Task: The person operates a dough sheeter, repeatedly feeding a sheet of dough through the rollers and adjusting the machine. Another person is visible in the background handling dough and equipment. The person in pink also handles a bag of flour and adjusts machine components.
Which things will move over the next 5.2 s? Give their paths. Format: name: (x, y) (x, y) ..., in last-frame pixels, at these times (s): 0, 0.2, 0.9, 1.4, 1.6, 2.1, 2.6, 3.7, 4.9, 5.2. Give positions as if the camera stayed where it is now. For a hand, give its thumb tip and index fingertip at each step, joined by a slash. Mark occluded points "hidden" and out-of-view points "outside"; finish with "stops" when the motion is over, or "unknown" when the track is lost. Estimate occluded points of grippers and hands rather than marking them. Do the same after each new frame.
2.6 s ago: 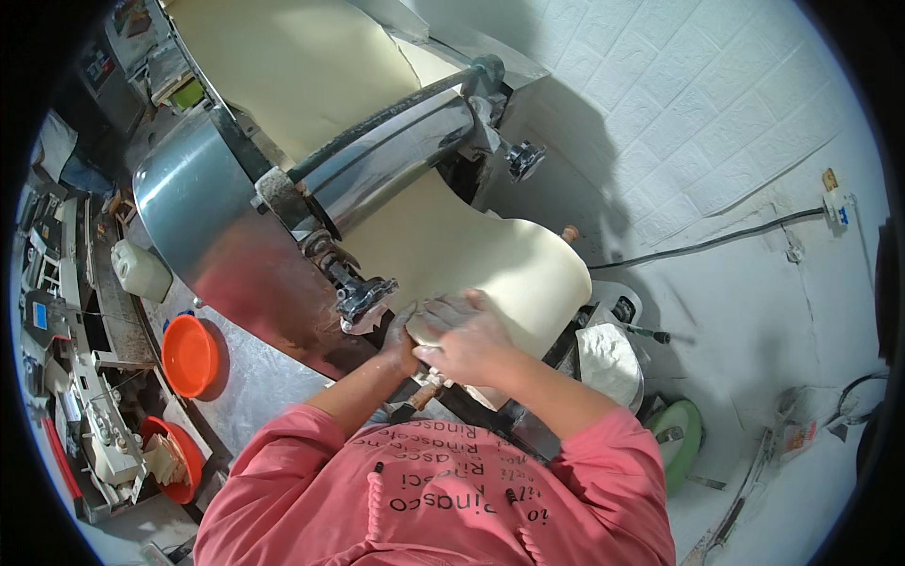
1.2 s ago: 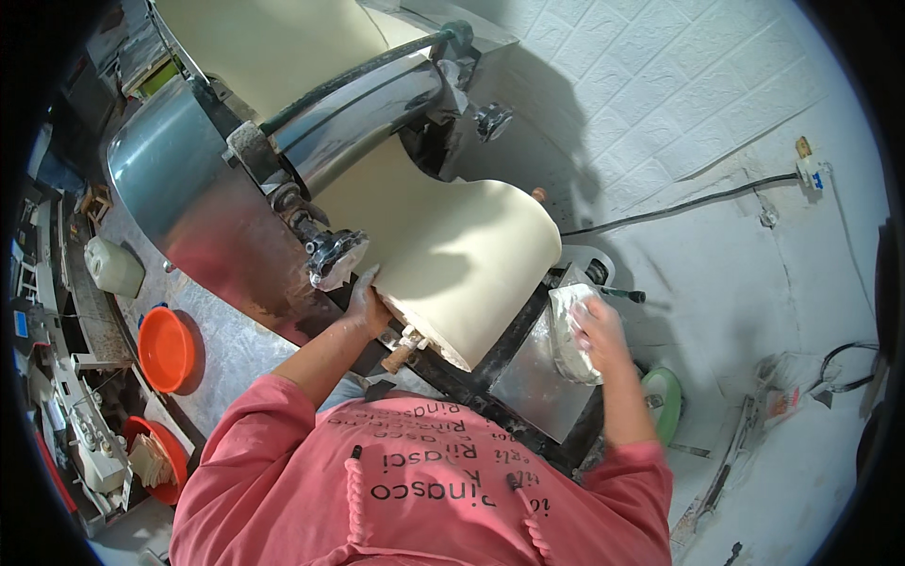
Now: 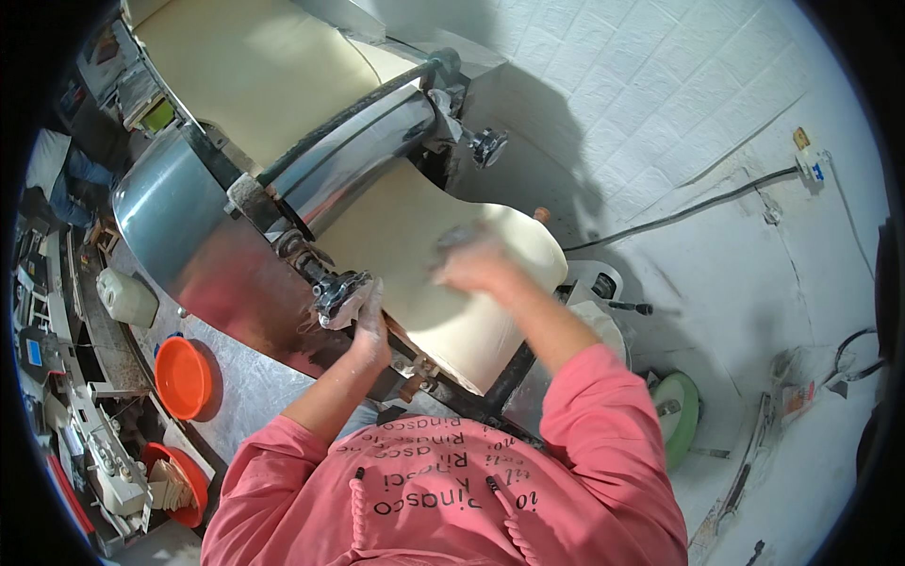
left hand: (376, 280)/(396, 279) (379, 292)/(400, 284) (378, 295)/(390, 292) (393, 295)/(410, 298) (375, 287)/(386, 286) (389, 284)/(401, 281) (401, 297)/(409, 304) (382, 295)/(399, 290) (373, 285)/(383, 281) (395, 294)/(405, 293)
right hand: (428, 272)/(445, 255) (404, 334)/(410, 311) (596, 331)/(598, 324) (453, 269)/(465, 249) (427, 281)/(448, 278) (458, 248)/(472, 219) (460, 239)/(476, 204) (575, 324)/(570, 322) (409, 327)/(417, 295) (572, 312)/(577, 296)

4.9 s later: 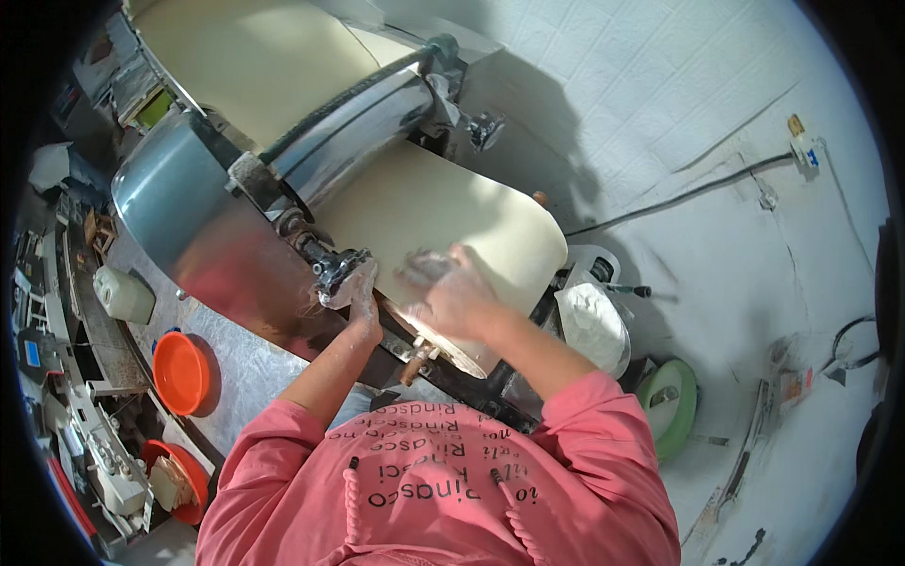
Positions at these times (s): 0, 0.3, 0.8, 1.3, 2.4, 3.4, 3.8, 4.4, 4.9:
left hand: (373, 269)/(383, 266) (395, 277)/(405, 276) (385, 281)/(402, 279) (373, 272)/(386, 267) (398, 281)/(405, 280) (392, 278)/(402, 277) (398, 276)/(409, 278) (400, 278)/(410, 276) (389, 283)/(408, 282)
right hand: (410, 308)/(417, 278) (571, 295)/(576, 279) (580, 301)/(573, 290) (449, 234)/(460, 227) (579, 298)/(582, 284) (479, 305)/(482, 258) (525, 260)/(519, 250) (514, 270)/(511, 269) (604, 215)/(608, 208)

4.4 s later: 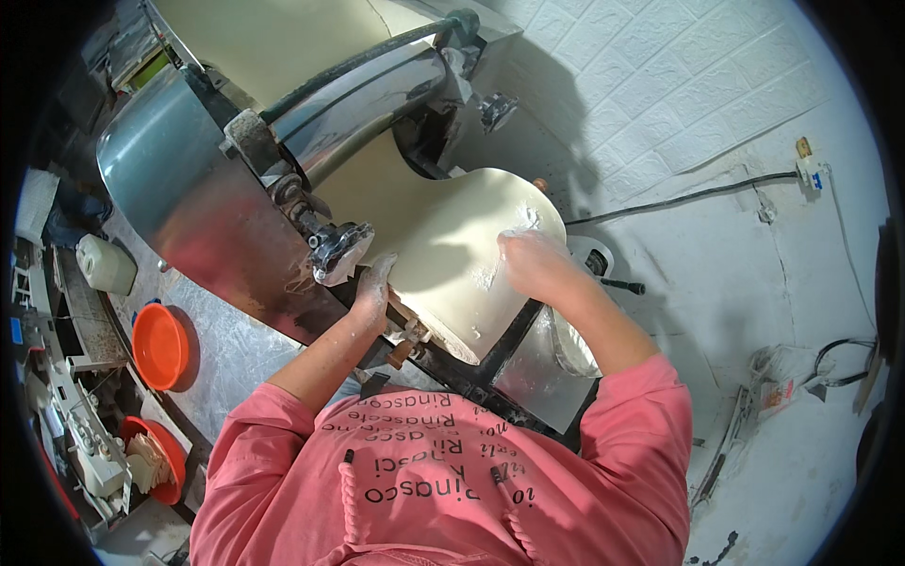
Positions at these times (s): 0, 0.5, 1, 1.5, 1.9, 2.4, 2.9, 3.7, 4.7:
left hand: (393, 256)/(403, 255) (380, 261)/(400, 261) (383, 257)/(406, 261) (385, 261)/(405, 257) (382, 262)/(400, 263) (388, 260)/(409, 258) (365, 242)/(384, 245) (378, 255)/(396, 254) (381, 257)/(397, 257)
right hand: (514, 256)/(511, 254) (605, 208)/(610, 201) (421, 305)/(424, 260) (416, 288)/(421, 274) (571, 338)/(567, 330) (532, 288)/(530, 275) (426, 251)/(434, 241) (425, 287)/(433, 256) (456, 284)/(466, 249)

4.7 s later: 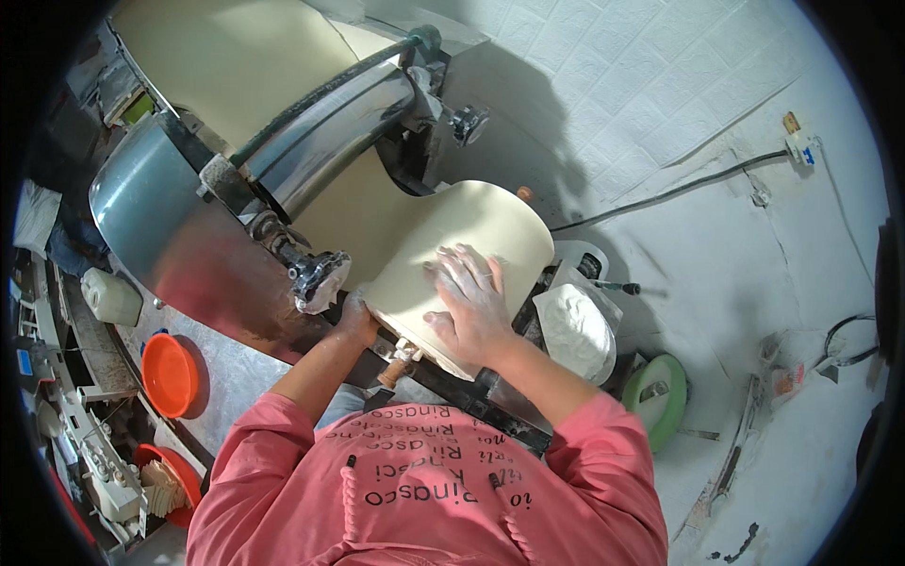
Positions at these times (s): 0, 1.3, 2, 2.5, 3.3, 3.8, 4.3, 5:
left hand: (372, 278)/(389, 277) (373, 283)/(390, 279) (368, 279)/(385, 277) (360, 270)/(376, 268) (360, 266)/(373, 262) (371, 271)/(380, 271) (359, 276)/(376, 273) (359, 267)/(372, 265)
right hand: (442, 302)/(450, 266) (459, 318)/(460, 284) (546, 328)/(543, 322) (426, 239)/(440, 217) (412, 336)/(407, 296) (581, 307)/(584, 296) (565, 296)/(566, 288) (396, 283)/(408, 263)

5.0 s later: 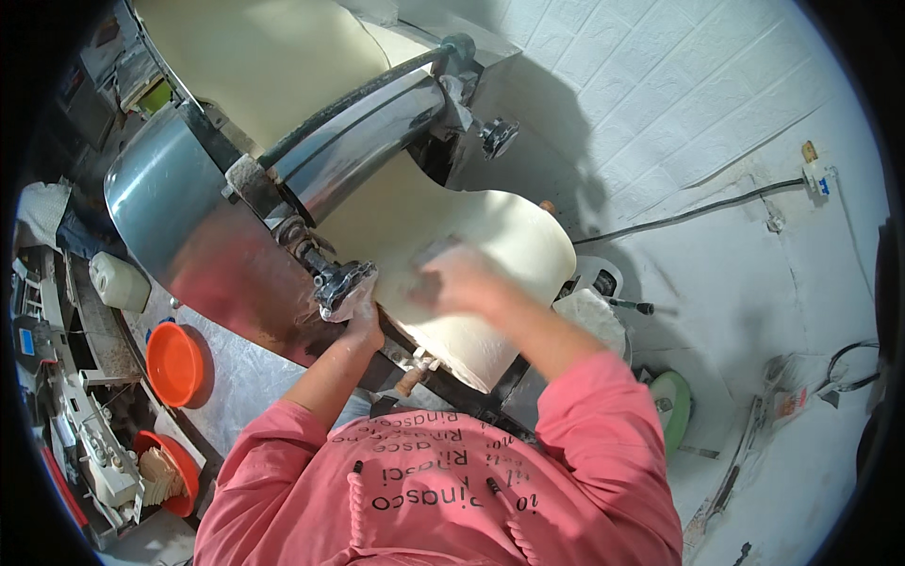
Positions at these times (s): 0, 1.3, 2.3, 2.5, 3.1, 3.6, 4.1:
left hand: (378, 272)/(390, 270) (380, 275)/(391, 271) (388, 281)/(405, 281) (390, 283)/(406, 284) (388, 283)/(401, 282) (369, 278)/(383, 274) (387, 280)/(396, 280)
right hand: (416, 291)/(428, 271) (475, 310)/(471, 285) (559, 323)/(558, 314) (455, 309)/(460, 276) (443, 262)/(451, 250) (445, 326)/(449, 297) (579, 362)/(571, 350)

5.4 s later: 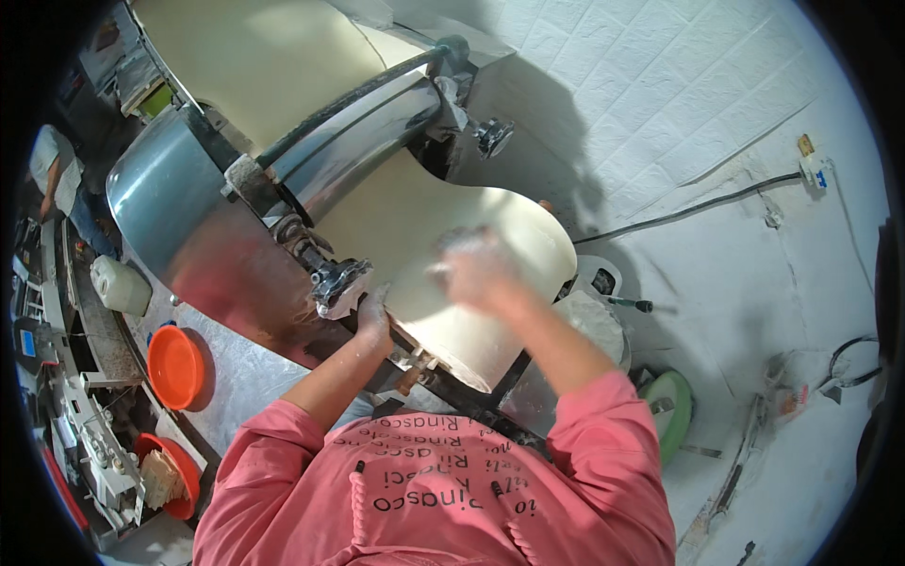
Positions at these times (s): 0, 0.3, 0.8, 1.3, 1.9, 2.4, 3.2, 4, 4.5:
left hand: (390, 282)/(404, 281) (377, 275)/(389, 272) (395, 281)/(403, 277) (389, 282)/(397, 281) (387, 280)/(401, 280) (375, 272)/(384, 268) (384, 279)/(392, 275) (372, 274)/(384, 267) (386, 272)/(397, 275)
right hand: (442, 274)/(451, 261) (426, 257)/(446, 229) (484, 226)/(498, 197) (582, 341)/(579, 326) (492, 330)/(495, 303) (418, 313)/(430, 295) (601, 340)/(604, 332) (426, 266)/(439, 255) (457, 242)/(469, 221)

